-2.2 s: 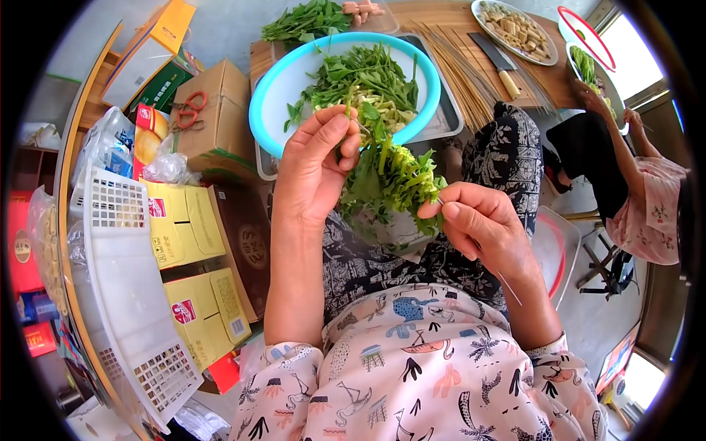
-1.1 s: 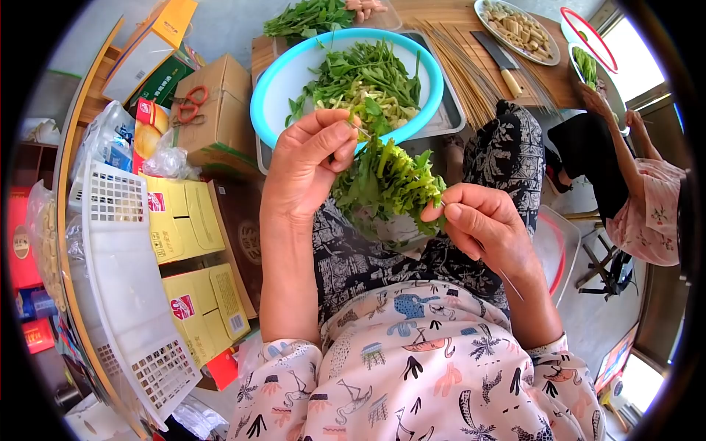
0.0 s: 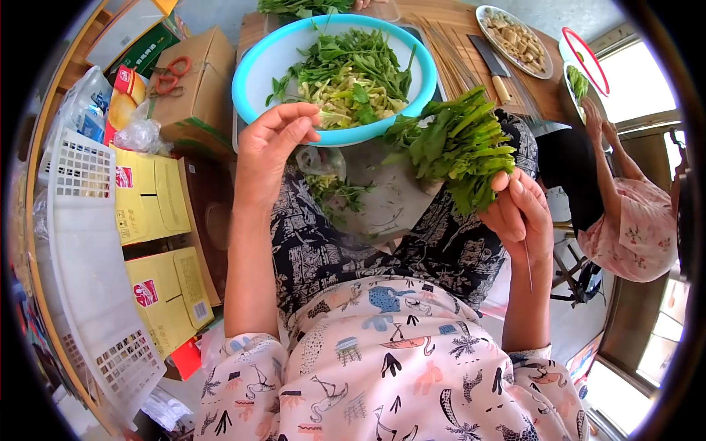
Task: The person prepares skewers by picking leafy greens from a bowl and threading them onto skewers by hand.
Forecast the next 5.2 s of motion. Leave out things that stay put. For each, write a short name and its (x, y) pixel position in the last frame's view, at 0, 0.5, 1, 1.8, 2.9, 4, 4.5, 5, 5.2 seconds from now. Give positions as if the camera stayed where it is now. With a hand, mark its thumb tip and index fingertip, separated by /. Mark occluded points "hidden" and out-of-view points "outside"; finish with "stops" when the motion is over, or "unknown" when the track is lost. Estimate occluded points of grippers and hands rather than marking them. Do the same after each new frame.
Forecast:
skewer loaded with leafy greens: (463, 146) (440, 148) (453, 146) (454, 147) (431, 156) (397, 157) (395, 159) stops
small leafy sprig: hidden hidden hidden (299, 106) (289, 86) (346, 124) (343, 125) (342, 127) (347, 132)
left hand: (307, 120)/(313, 109) (292, 88)/(298, 85) (301, 108)/(307, 105) (307, 97)/(308, 93) (293, 51)/(299, 46) (341, 89)/(348, 84) (338, 91)/(345, 86) (338, 96)/(345, 91) (345, 100)/(350, 97)
right hand: (520, 179)/(498, 183) (491, 176)/(472, 183) (493, 173)/(476, 178) (495, 175)/(478, 180) (481, 187)/(460, 193) (442, 188)/(417, 198) unknown

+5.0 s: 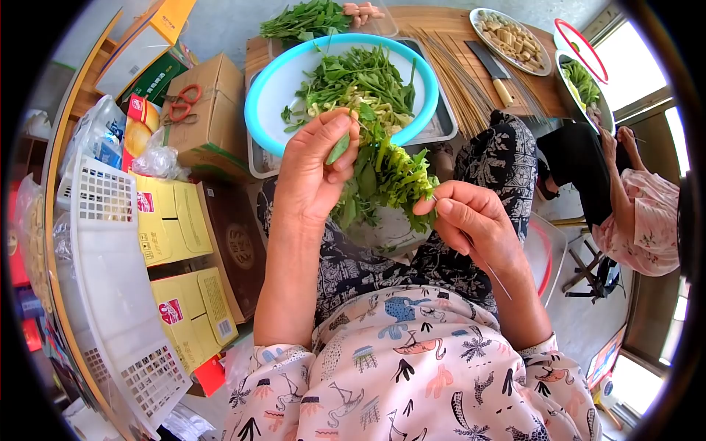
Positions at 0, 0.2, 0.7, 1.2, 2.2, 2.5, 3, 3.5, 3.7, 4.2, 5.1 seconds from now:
skewer loaded with leafy greens: (397, 177) (397, 177) (401, 176) (396, 182) (397, 186) (396, 188) (397, 185) (461, 141) (470, 136) (416, 177) (435, 186)
left hand: (343, 120)/(349, 115) (350, 124)/(355, 120) (366, 130)/(367, 117) (345, 122)/(351, 117) (342, 131)/(347, 121) (342, 132)/(348, 122) (367, 144)/(370, 127) (363, 148)/(365, 115) (326, 130)/(333, 115) (382, 132)/(378, 88) (436, 174)/(438, 153)

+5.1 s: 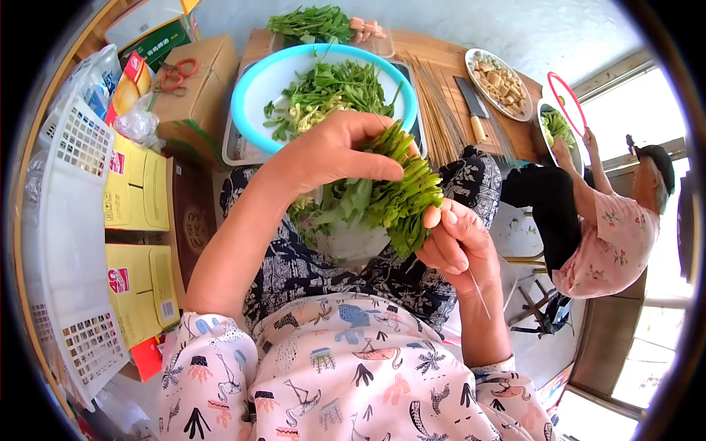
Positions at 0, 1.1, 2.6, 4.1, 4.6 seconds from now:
skewer loaded with leafy greens: (399, 190) (414, 89) outside hidden hidden
left hand: (402, 178)/(407, 161) (381, 198)/(385, 181) (327, 13)/(329, 11) (196, 187)/(195, 176) (211, 194)/(217, 182)
right hand: (455, 210)/(430, 220) (425, 111)/(408, 102) (433, 131)/(419, 130) (443, 130)/(427, 131) (438, 139)/(424, 140)

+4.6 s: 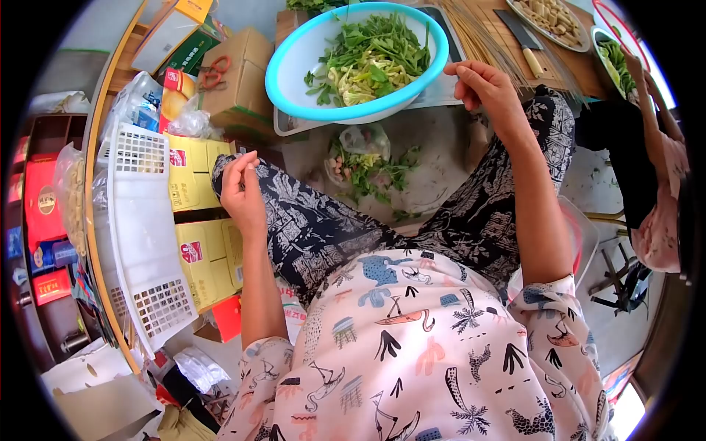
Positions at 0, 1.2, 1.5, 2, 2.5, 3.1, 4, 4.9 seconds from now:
thin metal skewer: hidden hidden hidden hidden hidden (493, 49) (317, 71) outside
left hand: (248, 166)/(251, 154) (255, 23)/(259, 15) (271, 20)/(277, 15) (282, 16)/(288, 13) (287, 16)/(295, 13) (288, 20)/(295, 17) (291, 20)/(307, 21) (412, 38)/(378, 18)
right hand: (462, 68)/(448, 73) (483, 62)/(473, 67) (487, 38)/(485, 43) (497, 51)/(496, 55) (501, 61)/(503, 62) (490, 56)/(492, 60) (324, 80)/(321, 80) outside

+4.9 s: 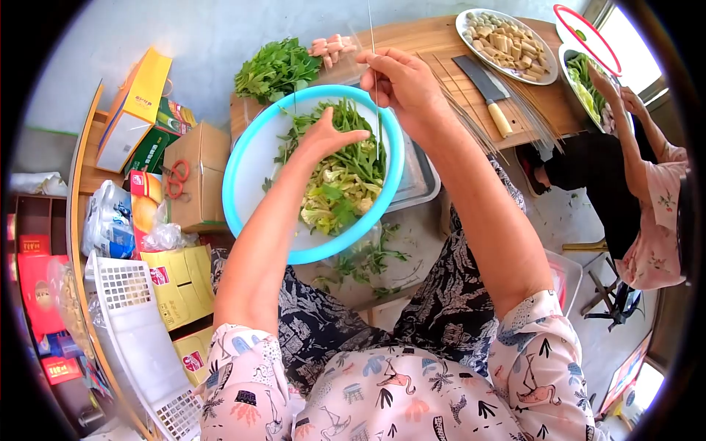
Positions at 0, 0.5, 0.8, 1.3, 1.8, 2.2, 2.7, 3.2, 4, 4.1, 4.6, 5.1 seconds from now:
thin metal skewer: (375, 75) (367, 79) (371, 76) (377, 81) (376, 81) (371, 83) (368, 84) (372, 81) (300, 96) (296, 97) (284, 105) (290, 119)
large bunch of leafy greens: (347, 143) (346, 146) (345, 147) (323, 126) (295, 150) (322, 160) (308, 173) stops
few leafy green stalks: hidden hidden hidden hidden hidden hidden (294, 137) (287, 140) (278, 139) (281, 143) (268, 150) (262, 155)
left hand: (366, 137)/(328, 108) (366, 128)/(321, 120) (355, 127)/(341, 130) (308, 111)/(304, 106) (280, 114)/(292, 107) (293, 133)/(294, 129) (304, 124)/(299, 125) (287, 127)/(292, 130) (274, 119)/(288, 122) (279, 123)/(292, 126) (271, 126)/(270, 127) (260, 132)/(261, 127)
right hand: (369, 58)/(357, 62) (362, 50)/(353, 57) (366, 52)/(357, 58) (368, 55)/(355, 55) (371, 62)/(360, 68) (365, 62)/(353, 68) (363, 66)/(352, 70) (367, 65)/(356, 70) (294, 103)/(294, 113) (288, 105)/(288, 115) (280, 115)/(278, 122) (293, 111)/(283, 120)

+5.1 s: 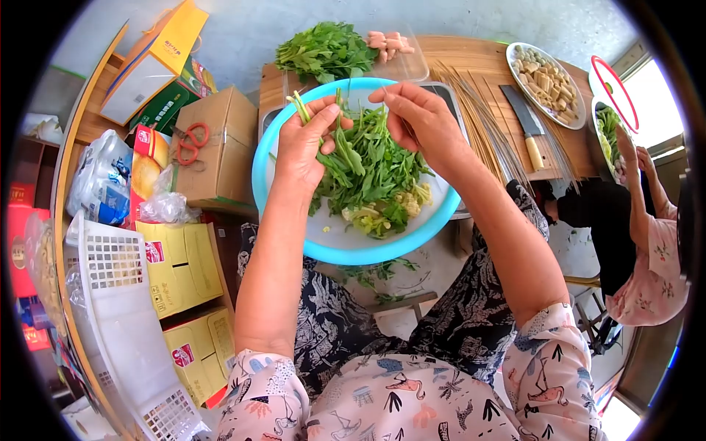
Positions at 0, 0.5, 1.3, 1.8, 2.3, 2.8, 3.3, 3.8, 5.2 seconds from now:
thin metal skewer: (385, 105) (374, 138) (375, 156) (378, 148) (388, 155) (391, 156) (393, 156) (393, 156) (392, 163)
few leafy green stalks: (331, 135) (312, 130) (302, 126) (309, 127) (322, 128) (324, 129) (325, 129) (325, 129) (316, 142)
left hand: (336, 108)/(336, 103) (308, 96)/(306, 94) (289, 93)/(286, 91) (313, 96)/(308, 89) (326, 98)/(323, 95) (327, 98)/(324, 95) (329, 99)/(325, 97) (329, 99)/(325, 97) (319, 102)/(324, 103)
right hand: (392, 97)/(375, 103) (379, 141)/(358, 143) (376, 155)/(356, 156) (371, 142)/(357, 139) (375, 134)/(357, 130) (376, 136)/(358, 131) (377, 133)/(359, 129) (376, 135)/(360, 130) (367, 133)/(357, 136)

